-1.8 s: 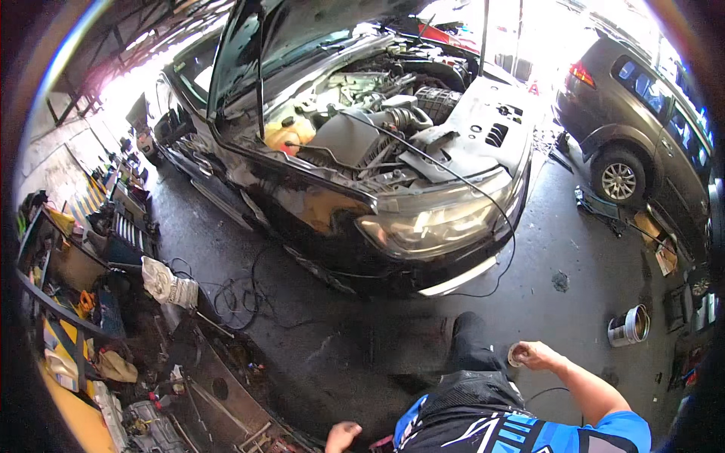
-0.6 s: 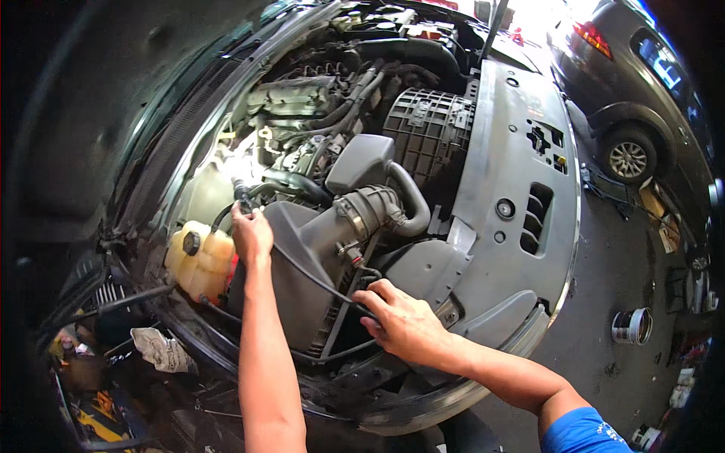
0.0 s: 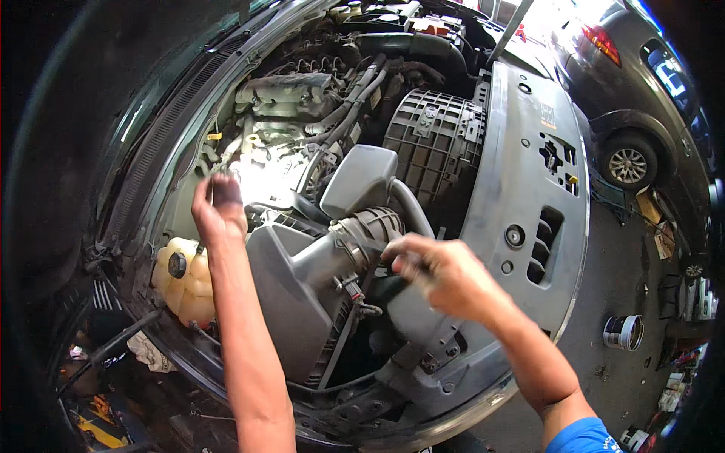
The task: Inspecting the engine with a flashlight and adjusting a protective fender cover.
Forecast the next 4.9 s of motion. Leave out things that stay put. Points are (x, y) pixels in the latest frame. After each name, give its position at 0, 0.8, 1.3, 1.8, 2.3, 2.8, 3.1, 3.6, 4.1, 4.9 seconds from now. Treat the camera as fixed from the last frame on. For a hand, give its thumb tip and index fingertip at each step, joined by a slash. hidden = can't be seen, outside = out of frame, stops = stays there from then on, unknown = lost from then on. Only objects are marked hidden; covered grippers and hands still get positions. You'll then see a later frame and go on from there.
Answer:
corded work light with black handle: (228, 188) (285, 113) (224, 122) (209, 148) (200, 183) (212, 181) (206, 165) (207, 156) (232, 122) (272, 115)
left hand: (203, 175)/(209, 177) (328, 119)/(312, 100) (256, 124)/(261, 129) (234, 138)/(252, 142) (210, 169)/(209, 177) (216, 162)/(205, 172) (215, 157)/(198, 174) (214, 143)/(212, 145) (243, 121)/(221, 119) (309, 136)/(283, 98)
right hand: (402, 267)/(397, 254) (345, 108)/(343, 116) (247, 113)/(257, 119) (245, 151)/(226, 140) (234, 196)/(233, 176) outside outside outside (469, 447)/(445, 435) (314, 138)/(295, 106)

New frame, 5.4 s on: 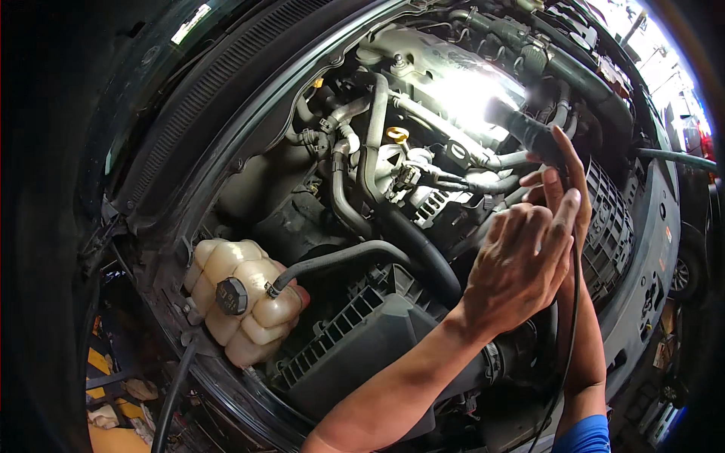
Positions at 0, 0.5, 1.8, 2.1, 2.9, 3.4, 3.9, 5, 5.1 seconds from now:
corded work light with black handle: (519, 125) (540, 121) (589, 116) (599, 119) (593, 117) (529, 126) (523, 131) (616, 122) (618, 123)
left hand: (568, 247)/(569, 189) (551, 250)/(547, 234) (540, 271)/(533, 260) (534, 260)/(528, 250) (514, 176)/(494, 138) (544, 238)/(534, 234) (544, 242)/(533, 240) (549, 234)/(539, 228) (550, 233)/(538, 228)
right hand: (552, 169)/(559, 135) (586, 186)/(578, 142) (618, 166)/(616, 136) (626, 165)/(621, 137) (614, 166)/(614, 136) (570, 191)/(558, 153) (558, 198)/(554, 158) (625, 163)/(627, 142) (624, 163)/(628, 141)

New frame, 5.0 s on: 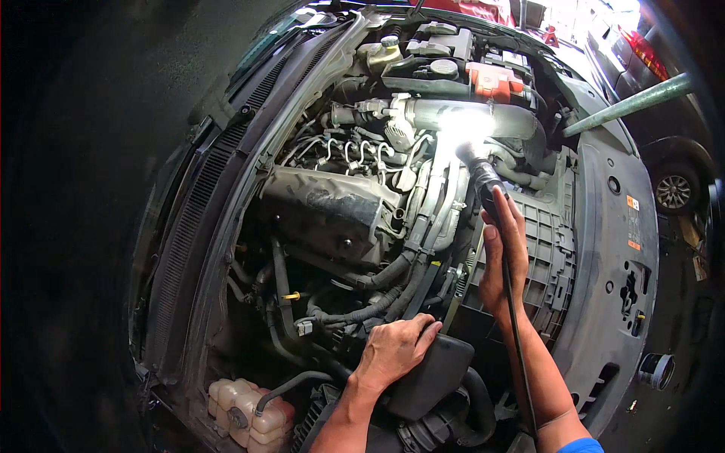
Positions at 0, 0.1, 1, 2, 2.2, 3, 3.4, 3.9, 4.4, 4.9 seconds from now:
corded work light with black handle: (480, 170) (482, 170) (343, 141) (318, 173) (318, 174) (336, 160) stops
left hand: (438, 327)/(432, 322) (438, 327)/(431, 322) (351, 172)/(359, 164) (329, 233)/(325, 224) (333, 235)/(323, 225) (333, 228)/(317, 216) outside outside outside outside
right hand: (492, 227)/(497, 190) (492, 226)/(497, 189) (438, 257)/(433, 227) (412, 350)/(420, 346) (410, 347)/(412, 335) (410, 333)/(416, 327) (400, 329)/(411, 324) (637, 405)/(623, 395) outside outside

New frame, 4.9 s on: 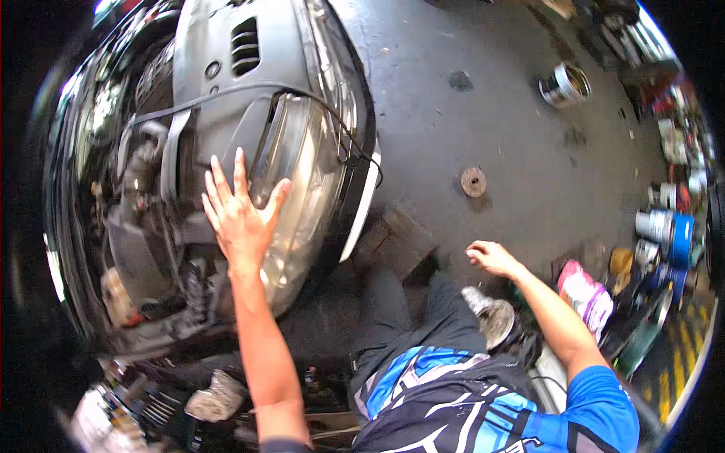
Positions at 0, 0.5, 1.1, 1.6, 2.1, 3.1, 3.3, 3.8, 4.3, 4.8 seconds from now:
left hand: (285, 185)/(239, 151) (280, 170)/(234, 146) unknown
right hand: (471, 252)/(471, 253) (528, 292)/(526, 295) (521, 253)/(516, 255) (541, 220)/(538, 222) (545, 124)/(544, 129) (508, 41)/(510, 47) outside/(462, 4) outside outside outside

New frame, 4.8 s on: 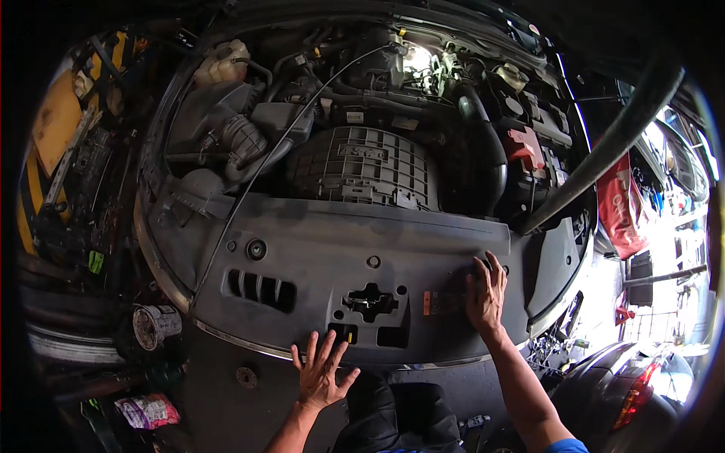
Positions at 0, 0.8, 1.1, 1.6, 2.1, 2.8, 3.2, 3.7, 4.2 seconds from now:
corded work light with black handle: (404, 51) (404, 51) (404, 51) (404, 51) (404, 51) (403, 49) (436, 62) (426, 58) (422, 40)
left hand: (357, 370)/(343, 340) (343, 195)/(337, 169) (346, 180)/(336, 154) (378, 74)/(371, 61) (384, 92)/(383, 88) (402, 50)/(386, 40) (437, 70)/(429, 56) (428, 66)/(421, 54) (422, 46)/(421, 36)
right hand: (472, 277)/(479, 259) (468, 215)/(471, 196) (390, 99)/(390, 97) (379, 115)/(385, 110) (372, 125)/(379, 108) (372, 116)/(378, 111) (376, 121)/(379, 113) (380, 116)/(385, 110) (379, 115)/(385, 109)

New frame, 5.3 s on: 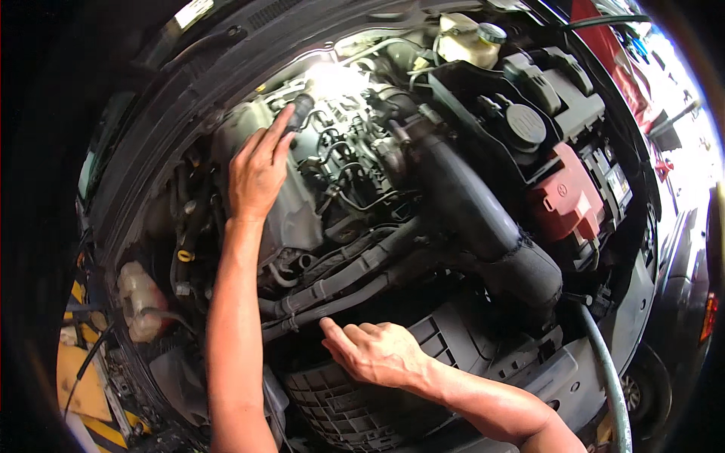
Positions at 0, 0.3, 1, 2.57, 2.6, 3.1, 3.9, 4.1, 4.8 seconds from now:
corded work light with black handle: (300, 109) (307, 113) (292, 108) (274, 96) (272, 96) (271, 97) (259, 98) (269, 95) (284, 91)
left hand: (290, 135)/(293, 106) (294, 138)/(298, 109) (287, 127)/(280, 100) (281, 105)/(264, 89) (279, 105)/(262, 89) (273, 108)/(256, 96) (264, 106)/(246, 101) (273, 106)/(255, 94) (287, 103)/(271, 90)

